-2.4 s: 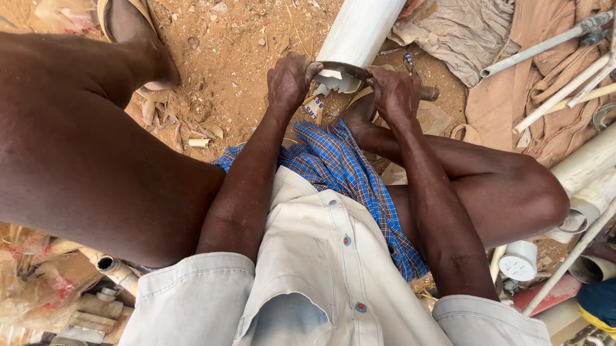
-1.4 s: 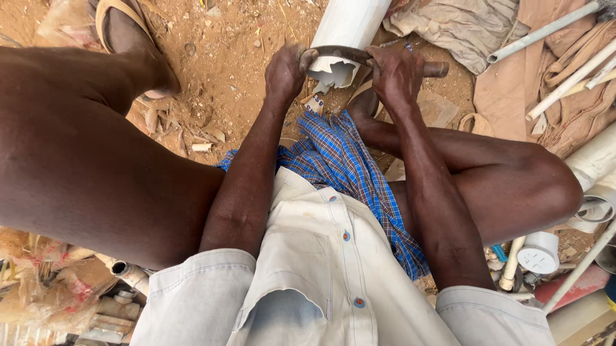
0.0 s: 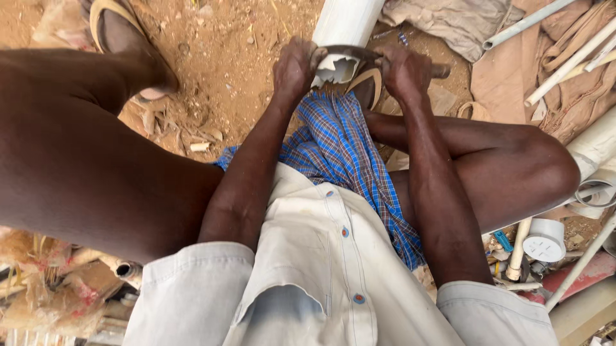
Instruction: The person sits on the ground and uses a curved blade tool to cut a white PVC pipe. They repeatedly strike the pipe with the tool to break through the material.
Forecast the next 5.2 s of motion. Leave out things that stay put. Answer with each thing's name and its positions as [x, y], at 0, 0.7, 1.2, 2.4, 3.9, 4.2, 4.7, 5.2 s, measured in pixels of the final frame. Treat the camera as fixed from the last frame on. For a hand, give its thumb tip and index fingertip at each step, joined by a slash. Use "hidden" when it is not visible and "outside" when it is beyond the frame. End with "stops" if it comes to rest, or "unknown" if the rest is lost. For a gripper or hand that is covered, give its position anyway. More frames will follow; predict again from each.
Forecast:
curved sickle with wooden handle: [372, 57] [364, 68] [365, 51] [370, 55] [360, 63] [366, 51] [364, 54] [363, 59]
right hand: [382, 51]/[379, 61] [374, 65]/[369, 66] [375, 53]/[370, 50] [375, 52]/[379, 50] [370, 61]/[369, 65] [374, 54]/[377, 51] [374, 54]/[374, 47] [373, 57]/[372, 63]

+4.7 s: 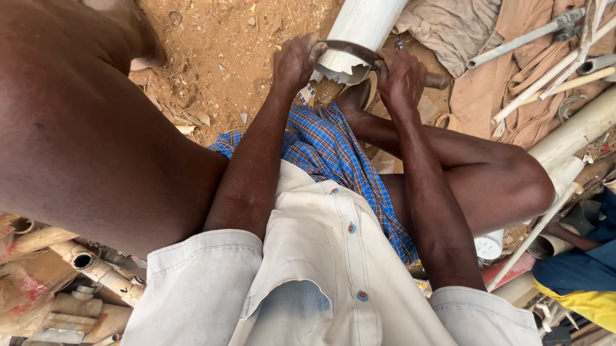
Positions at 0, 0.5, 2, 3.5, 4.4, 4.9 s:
curved sickle with wooden handle: [372, 58] [370, 63] [369, 66] [382, 72] [382, 81] [381, 73]
left hand: [325, 44]/[319, 52] [328, 42]/[322, 47] [320, 37]/[317, 38] [323, 55]/[318, 64] [326, 58]/[318, 70] [324, 66]/[318, 74]
right hand: [381, 60]/[382, 53] [380, 62]/[377, 68] [375, 67]/[373, 71] [393, 81]/[393, 85] [393, 81]/[388, 77] [392, 86]/[393, 88]

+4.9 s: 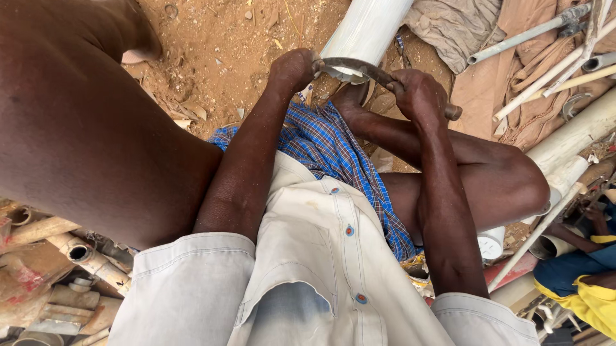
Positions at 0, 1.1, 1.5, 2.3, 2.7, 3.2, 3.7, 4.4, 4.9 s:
curved sickle with wooden handle: [381, 76] [391, 69] [398, 67] [401, 65] [393, 65] [384, 83] [386, 94] [383, 73] [388, 67]
left hand: [325, 68]/[319, 76] [326, 42]/[323, 54] [334, 44]/[332, 45] [331, 36]/[329, 43] [324, 48]/[321, 62] [326, 66]/[320, 70] [324, 70]/[319, 71] [333, 66]/[331, 69] [334, 70]/[334, 67]
right hand: [392, 89]/[393, 91] [399, 78]/[397, 78] [404, 74]/[403, 72] [409, 75]/[405, 73] [405, 81]/[399, 79] [400, 94]/[395, 95] [397, 97]/[391, 92] [385, 74]/[385, 72] [391, 66]/[393, 60]

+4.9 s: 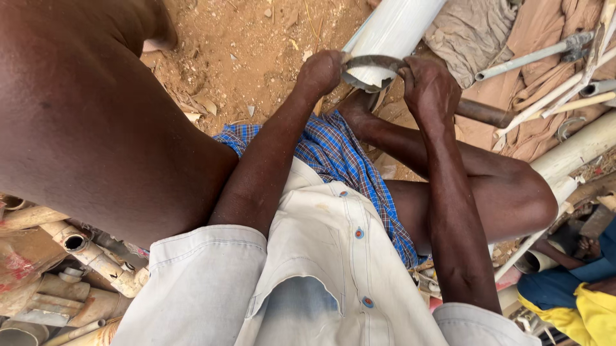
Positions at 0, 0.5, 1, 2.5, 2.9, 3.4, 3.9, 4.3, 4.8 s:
curved sickle with wooden handle: [399, 66] [403, 64] [406, 67] [423, 30] [416, 29] [411, 27] [344, 45] [334, 47] [330, 42]
wide white PVC pipe with jagged end: [393, 34] [393, 34] [393, 34] [377, 40] [377, 34] [356, 18] [352, 8] [346, 5] [348, 10]
left hand: [343, 66]/[344, 64] [344, 61]/[342, 58] [348, 68]/[343, 69] [339, 83]/[329, 74] [330, 72]/[332, 61] [304, 41]/[310, 28] [304, 40]/[309, 44] [302, 45]/[308, 47] [304, 56]/[306, 50]
right hand: [403, 65]/[405, 59] [404, 67]/[405, 61] [407, 67]/[412, 58] [432, 44]/[427, 40] [419, 41]/[414, 37] [416, 39]/[411, 37] [349, 54]/[349, 52] [341, 51]/[344, 49] [330, 53]/[335, 48]

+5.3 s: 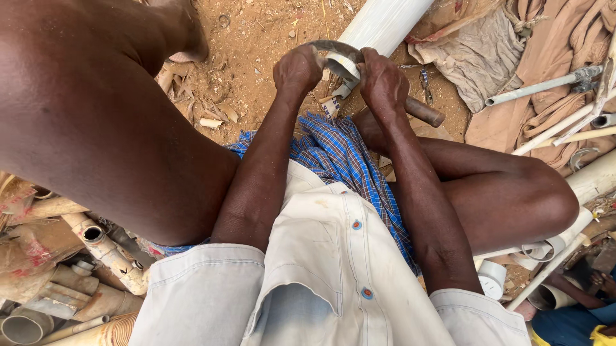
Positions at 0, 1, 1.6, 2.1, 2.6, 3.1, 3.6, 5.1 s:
curved sickle with wooden handle: [355, 56] [355, 60] [359, 63] [361, 56] [358, 64] [362, 54] [361, 58] [367, 64]
left hand: [318, 67]/[308, 64] [335, 59]/[330, 37] [340, 61]/[337, 41] [337, 63]/[334, 40] [337, 59]/[334, 47] [341, 65]/[335, 32] [341, 65]/[334, 47] [343, 61]/[341, 50]
right hand: [357, 64]/[362, 54] [358, 69]/[364, 55] [366, 73]/[370, 59] [366, 67]/[371, 53] [362, 74]/[367, 59] [365, 61]/[371, 46] [366, 67]/[371, 52] [370, 74]/[376, 60]

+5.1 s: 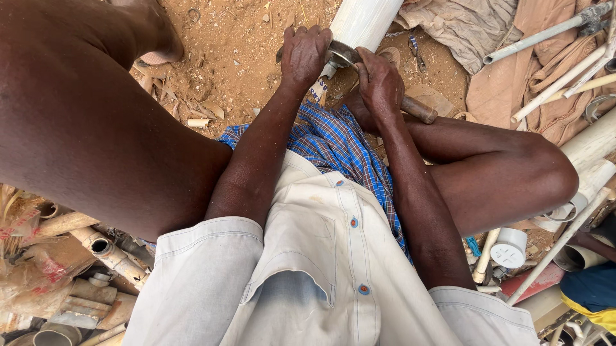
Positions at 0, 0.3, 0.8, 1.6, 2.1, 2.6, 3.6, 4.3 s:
left hand: [328, 56]/[325, 45] [326, 55]/[323, 41] [327, 56]/[324, 27] [325, 54]/[323, 26] [322, 47]/[321, 41] [325, 60]/[321, 18] [324, 57]/[322, 48] [325, 60]/[322, 54]
right hand: [355, 67]/[360, 52] [359, 63]/[360, 51] [359, 58]/[360, 44] [358, 60]/[359, 47] [358, 65]/[361, 51] [360, 59]/[362, 46] [365, 50]/[362, 38] [364, 66]/[363, 50]

